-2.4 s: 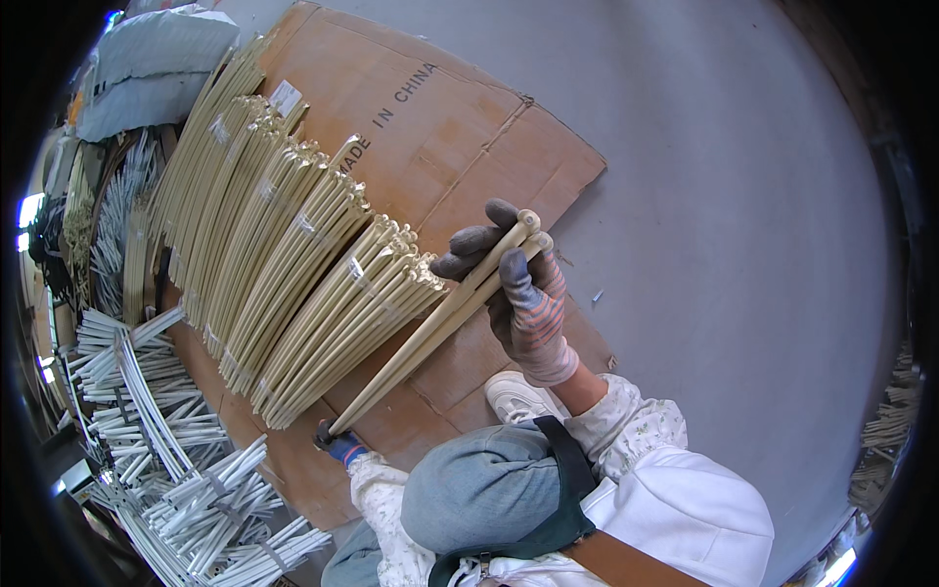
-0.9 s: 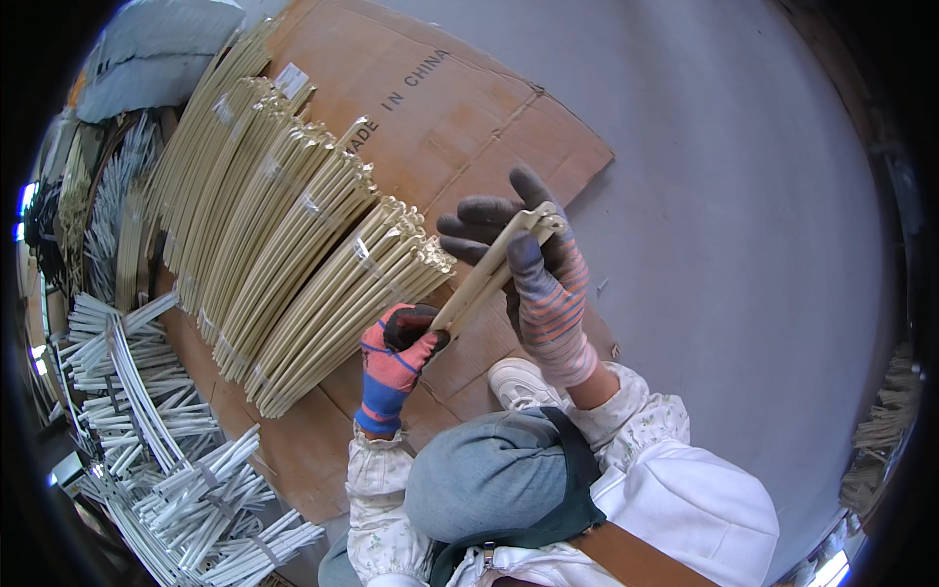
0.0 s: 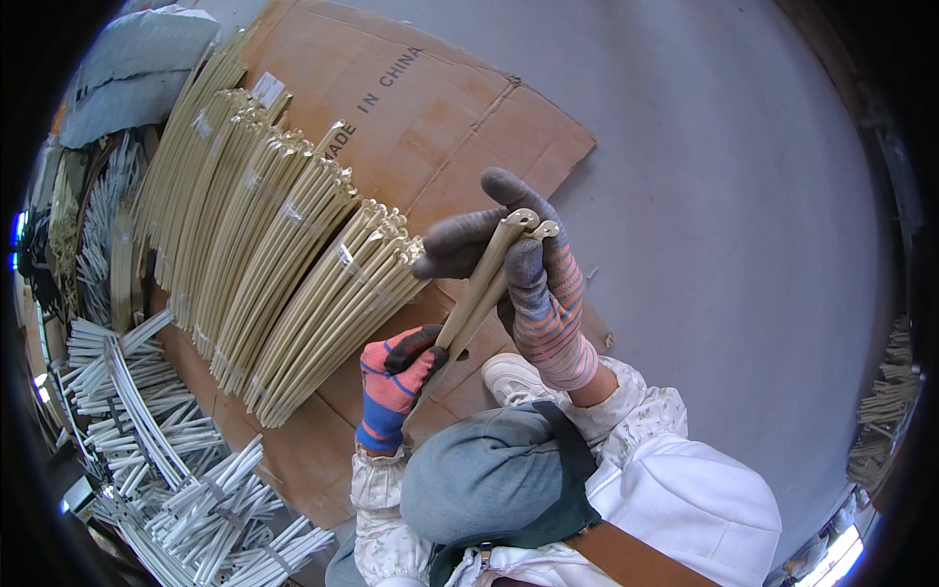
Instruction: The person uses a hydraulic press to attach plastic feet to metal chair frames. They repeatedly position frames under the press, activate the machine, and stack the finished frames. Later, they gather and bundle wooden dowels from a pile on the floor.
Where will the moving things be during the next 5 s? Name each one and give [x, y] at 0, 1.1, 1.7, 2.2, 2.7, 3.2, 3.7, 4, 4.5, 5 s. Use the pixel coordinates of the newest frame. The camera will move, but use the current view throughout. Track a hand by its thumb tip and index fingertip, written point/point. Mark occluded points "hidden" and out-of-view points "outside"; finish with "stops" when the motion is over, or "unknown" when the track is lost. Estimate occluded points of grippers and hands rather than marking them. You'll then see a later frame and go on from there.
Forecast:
pair of curved beige tubes: [474, 304] [482, 307] [485, 293] [447, 328] [473, 320] [384, 377] [468, 295] [461, 171] [462, 202] [475, 200]
taped bundle of beige tubes: [332, 311] [332, 311] [332, 311] [332, 311] [332, 311] [332, 311] [332, 311] [346, 335] [374, 368] [376, 368]
left hand: [438, 352]/[442, 333] [450, 348]/[448, 329] [449, 344]/[441, 322] [344, 394]/[347, 375] [266, 463]/[259, 453] [258, 442]/[261, 434] [227, 413]/[235, 403] [265, 384]/[274, 382] [306, 447]/[318, 439] [302, 440]/[318, 432]
right hand: [542, 247]/[491, 187] [534, 237]/[523, 203] [528, 218]/[514, 203] [641, 148]/[635, 156] [649, 210]/[636, 214] [629, 275]/[651, 264] [421, 239]/[423, 238] [451, 173]/[457, 184] [447, 216]/[451, 222] [473, 216]/[471, 228]

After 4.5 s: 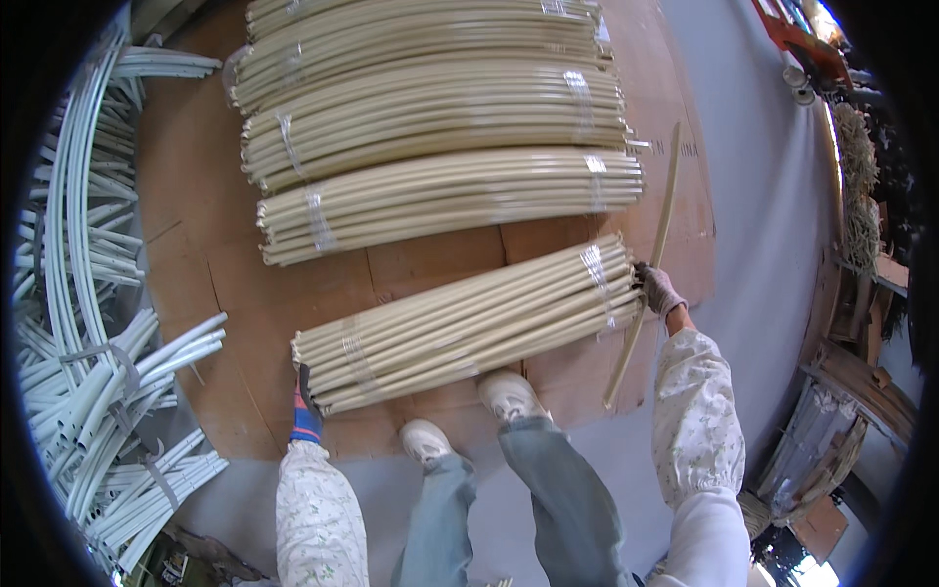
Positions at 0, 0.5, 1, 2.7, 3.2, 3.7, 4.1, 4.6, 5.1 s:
pair of curved beige tubes: [654, 267] [645, 264] [658, 297] [646, 316] [634, 318] [631, 320] [633, 335] [690, 397] [788, 524]
taped bundle of beige tubes: [472, 326] [465, 323] [472, 352] [465, 369] [465, 373] [464, 374] [460, 394] [485, 461] outside
left hand: [302, 369]/[312, 360] [305, 358]/[322, 353] [302, 381]/[308, 381] [277, 391]/[305, 388] [281, 403]/[300, 397] [286, 414]/[303, 407] [283, 417]/[301, 411] [265, 477]/[288, 471] outside
right hand: [634, 263]/[628, 266] [632, 269]/[624, 275] [647, 300]/[637, 306] [633, 304]/[632, 304] [620, 306]/[613, 315] [621, 307]/[614, 317] [625, 329]/[617, 341] [683, 392]/[666, 402] [776, 532]/[761, 536]

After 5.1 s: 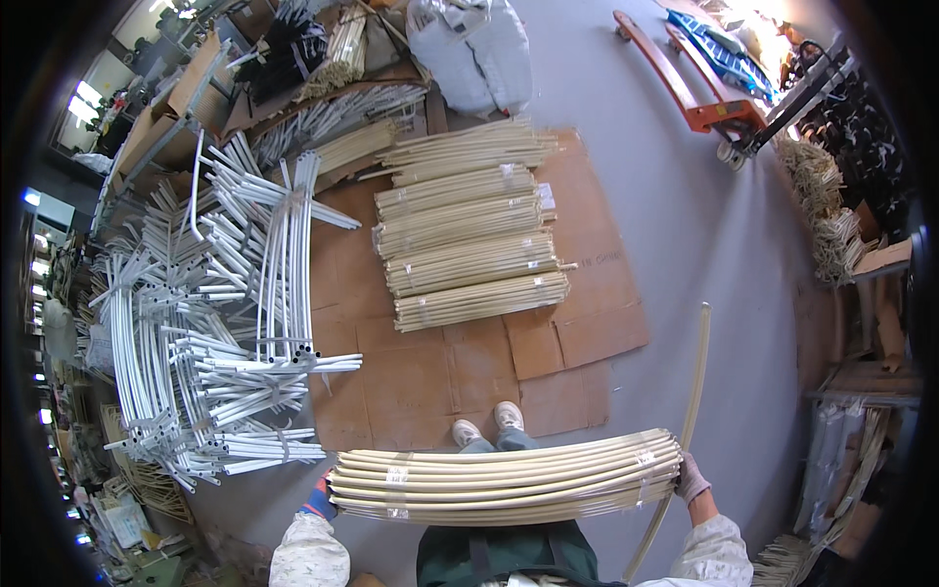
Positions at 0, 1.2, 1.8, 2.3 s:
pair of curved beige tubes: [685, 445] outside outside [291, 548]
taped bundle of beige tubes: [506, 483] [502, 579] outside outside
right hand: [674, 449]/[662, 454] outside outside [304, 546]/[314, 554]

